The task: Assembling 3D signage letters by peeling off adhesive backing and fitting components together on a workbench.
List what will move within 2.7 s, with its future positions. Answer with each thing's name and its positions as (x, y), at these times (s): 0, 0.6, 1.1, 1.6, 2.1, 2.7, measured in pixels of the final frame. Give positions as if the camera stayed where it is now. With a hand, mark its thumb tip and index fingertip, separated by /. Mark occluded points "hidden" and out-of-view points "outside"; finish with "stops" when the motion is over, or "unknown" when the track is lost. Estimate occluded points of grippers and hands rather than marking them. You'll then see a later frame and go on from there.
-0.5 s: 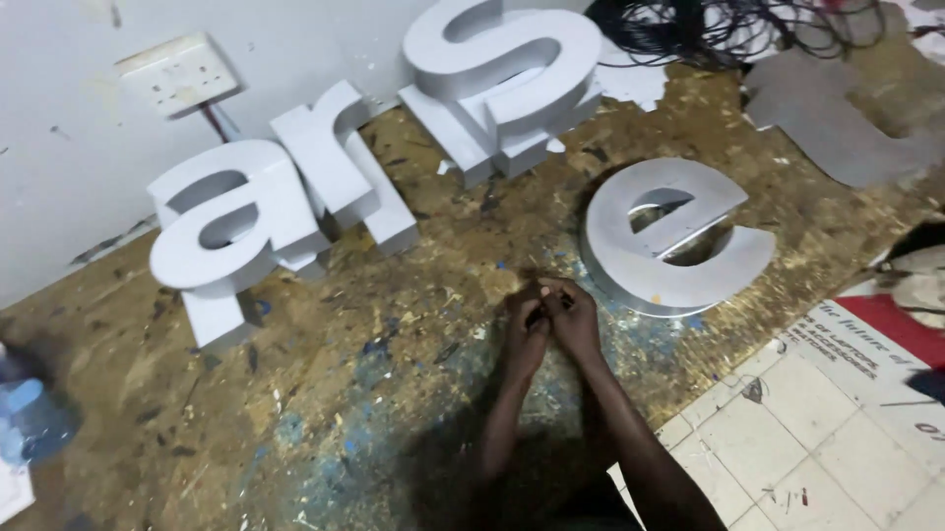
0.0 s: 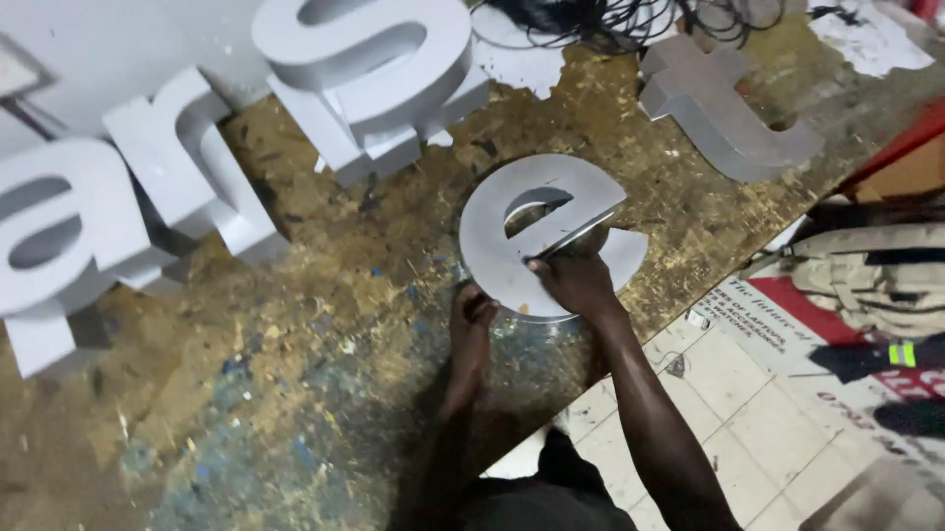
white 3D letter e: (551, 235) (578, 216) (519, 270) (215, 466) (180, 508) (238, 450)
left hand: (493, 301)/(474, 289) (535, 247)/(478, 261) (464, 287)/(440, 287) (181, 515)/(175, 486) (168, 507)/(115, 509) (328, 377)/(331, 366)
right hand: (527, 254)/(537, 271) (537, 293)/(530, 254) (463, 340)/(468, 300) outside/(228, 482) (245, 513)/(232, 491) (342, 362)/(325, 361)

